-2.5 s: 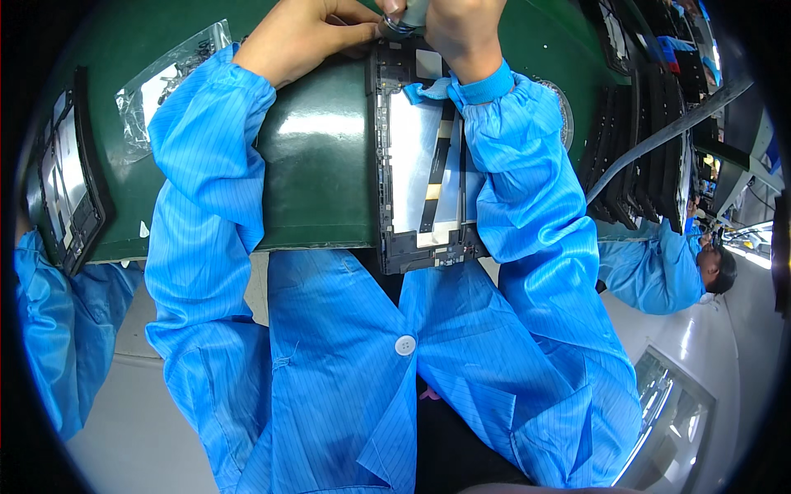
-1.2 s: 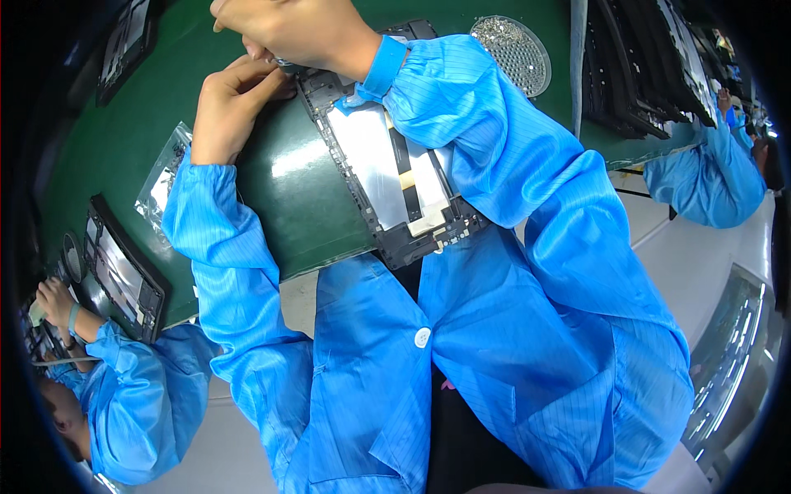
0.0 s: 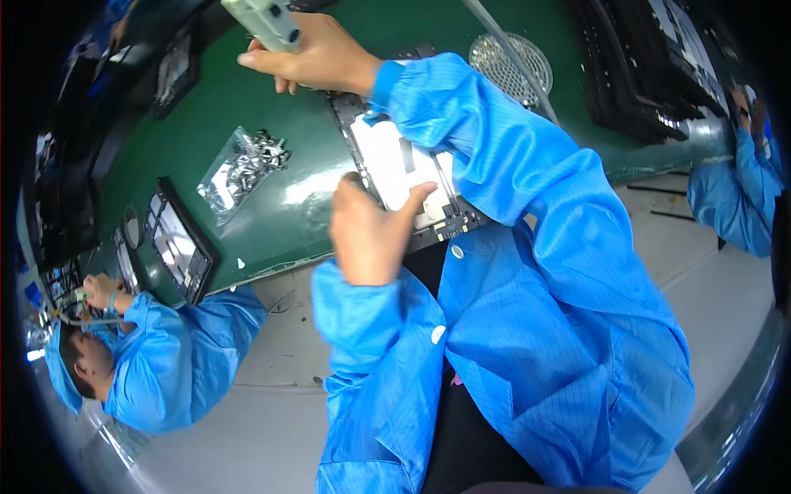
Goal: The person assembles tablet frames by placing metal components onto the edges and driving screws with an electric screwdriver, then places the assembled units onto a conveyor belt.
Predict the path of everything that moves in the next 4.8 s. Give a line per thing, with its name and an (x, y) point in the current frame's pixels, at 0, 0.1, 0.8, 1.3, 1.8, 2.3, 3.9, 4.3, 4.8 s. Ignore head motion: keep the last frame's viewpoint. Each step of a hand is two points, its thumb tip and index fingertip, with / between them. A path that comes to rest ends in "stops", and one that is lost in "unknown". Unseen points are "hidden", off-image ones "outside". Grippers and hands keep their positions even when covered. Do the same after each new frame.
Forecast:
pale green electric screwdriver: (262, 17) (278, 2) outside outside (656, 17) outside (580, 1) stops
black and silver tablet frame: (405, 161) (405, 154) outside outside outside outside hidden hidden hidden
black and silver tablet frame: (176, 69) (176, 69) (176, 69) outside (265, 42) (394, 144) stops
left hand: (410, 184)/(349, 182) (429, 186)/(361, 184) outside (263, 7)/(227, 37) (241, 66)/(210, 63) (263, 138)/(255, 140) (293, 79)/(293, 74) (296, 78)/(293, 74) (300, 84)/(296, 78)
right hand: (251, 66)/(265, 62) (257, 49)/(267, 38) outside outside outside outside (525, 4)/outside (530, 1)/outside (530, 5)/outside

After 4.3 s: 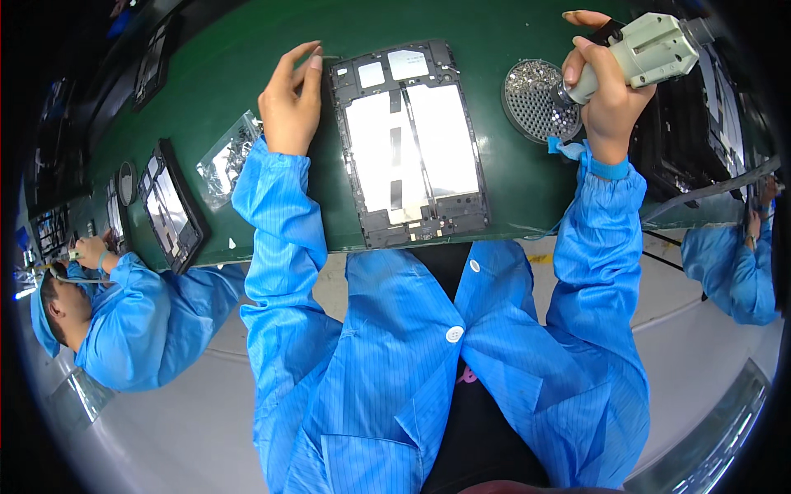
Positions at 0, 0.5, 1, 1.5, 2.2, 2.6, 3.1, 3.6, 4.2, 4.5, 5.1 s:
pale green electric screwdriver: (639, 56) (638, 53) (634, 66) (681, 74) (604, 77) (582, 90) (589, 89) (611, 74) (331, 51) stops
small metal component: (326, 57) (332, 61) (336, 62) (333, 74) (327, 74) (327, 74) (328, 74) (334, 75) hidden hidden hidden
left hand: (320, 59)/(318, 55) (324, 66)/(321, 59) (330, 66)/(326, 58) (327, 78)/(330, 74) (321, 78)/(324, 72) (318, 78)/(321, 68) (319, 79)/(323, 70) (324, 81)/(331, 73) (342, 82)/(351, 75) stops
right hand: (587, 40)/(580, 19) (585, 43)/(581, 27) (591, 45)/(586, 20) (641, 38)/(639, 23) (550, 62)/(537, 58) (550, 62)/(541, 56) (551, 63)/(540, 58) (551, 57)/(544, 57) (292, 10)/(287, 23) (294, 20)/(291, 31) (298, 19)/(294, 30)

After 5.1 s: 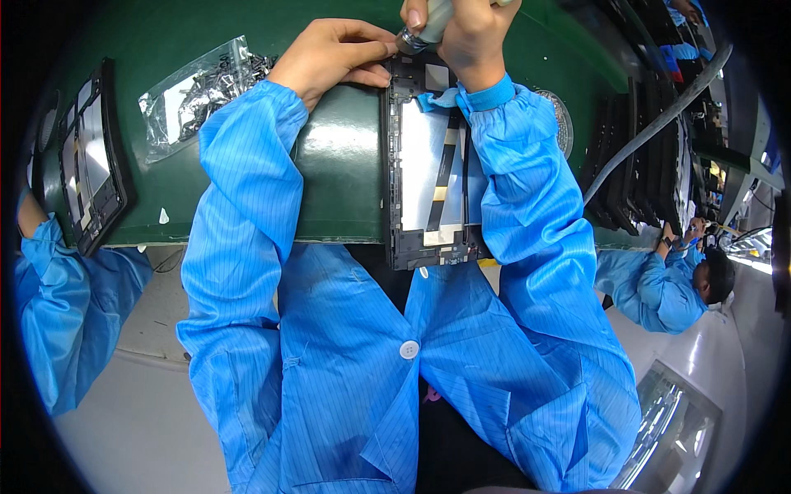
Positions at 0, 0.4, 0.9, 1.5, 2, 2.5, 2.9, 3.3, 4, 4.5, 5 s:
pale green electric screwdriver: (433, 17) (423, 19) outside (656, 72) (648, 99) (636, 80) (615, 86) (672, 150) (653, 139) stops
black and silver tablet frame: (435, 163) (435, 163) (435, 163) (471, 77) outside outside outside outside hidden hidden hidden
black and silver tablet frame: outside outside outside outside outside outside outside outside (437, 158) stops
left hand: (390, 44)/(391, 41) (384, 43)/(385, 42) (371, 29)/(373, 28) (425, 165)/(412, 111) (485, 14)/outside outside outside unknown
right hand: outside outside outside (619, 40)/(614, 17) (616, 75)/(618, 62) (606, 59)/(631, 38) (591, 62)/(604, 43) (655, 122)/(663, 110) (633, 114)/(638, 89) (633, 117)/(636, 92) (630, 110)/(632, 90)

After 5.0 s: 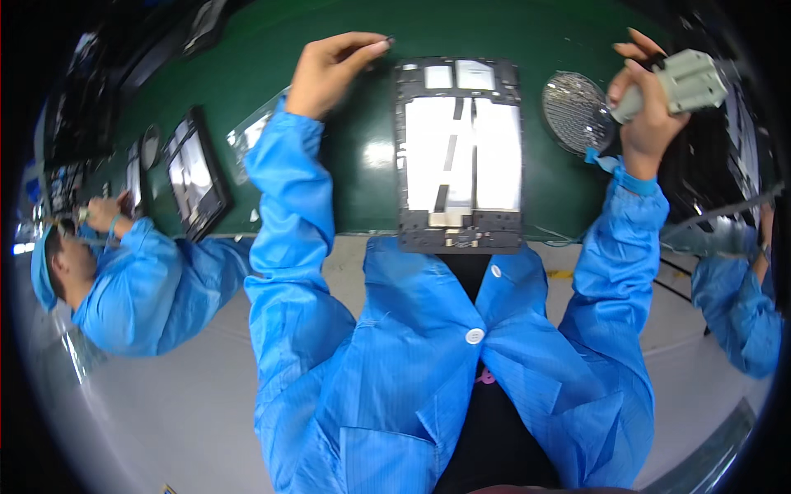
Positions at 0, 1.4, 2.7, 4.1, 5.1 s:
pale green electric screwdriver: (677, 84) (641, 99) (637, 102) (568, 37) (396, 46)
small metal component: (389, 41) (390, 65) (392, 68) (406, 75) hidden
left hand: (378, 47)/(384, 42) (381, 69)/(387, 66) (381, 71)/(387, 67) (395, 76)/(401, 72) (400, 73)/(408, 68)
right hand: (637, 61)/(633, 37) (630, 68)/(627, 48) (629, 70)/(619, 64) outside (370, 4)/(361, 13)

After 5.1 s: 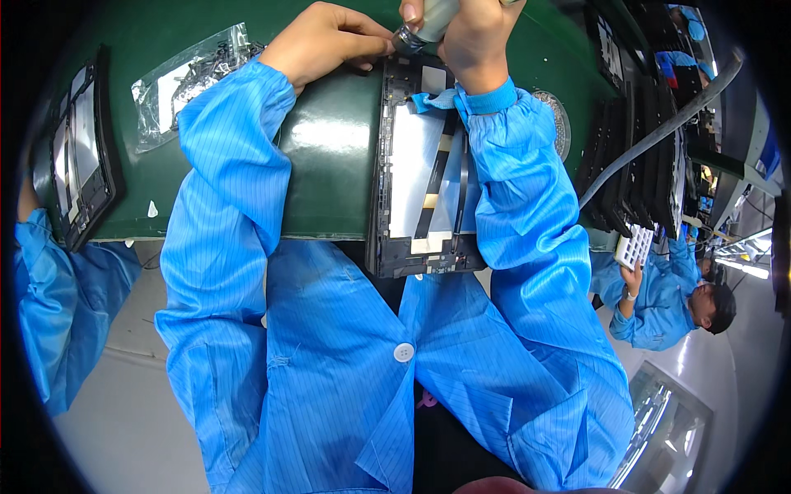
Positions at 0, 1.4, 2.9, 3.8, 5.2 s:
pale green electric screwdriver: (435, 16) (461, 17) (613, 45) (578, 29) (424, 29)
left hand: (376, 45)/(380, 41) (385, 45)/(390, 40) (407, 29)/(426, 47) (414, 46)/(423, 36) (371, 42)/(373, 38)

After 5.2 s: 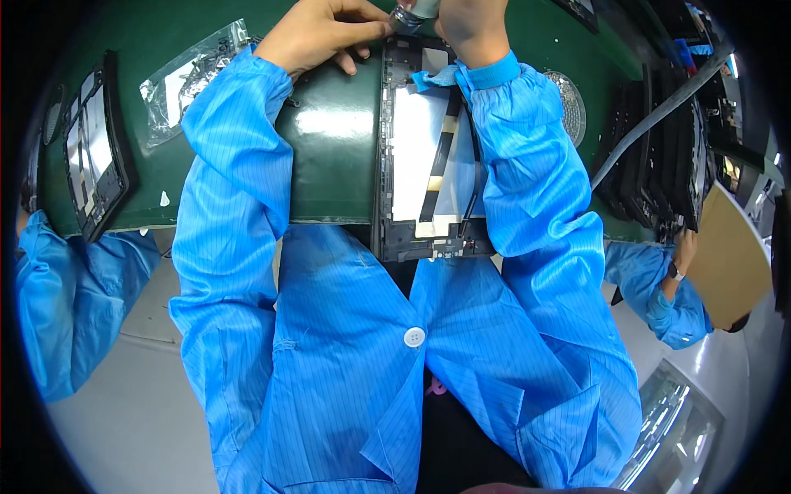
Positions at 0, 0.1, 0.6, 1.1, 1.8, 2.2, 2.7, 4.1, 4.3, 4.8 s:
pale green electric screwdriver: (417, 10) (417, 12) (412, 16) (410, 18) outside outside outside outside outside (676, 47)
left hand: (374, 27)/(377, 24) (377, 26)/(380, 23) (386, 27)/(387, 31) (374, 28)/(377, 26) (402, 13)/(409, 2) (429, 16)/(437, 12) (430, 9)/outside (460, 17)/(473, 2) outside (441, 17)/(455, 14)

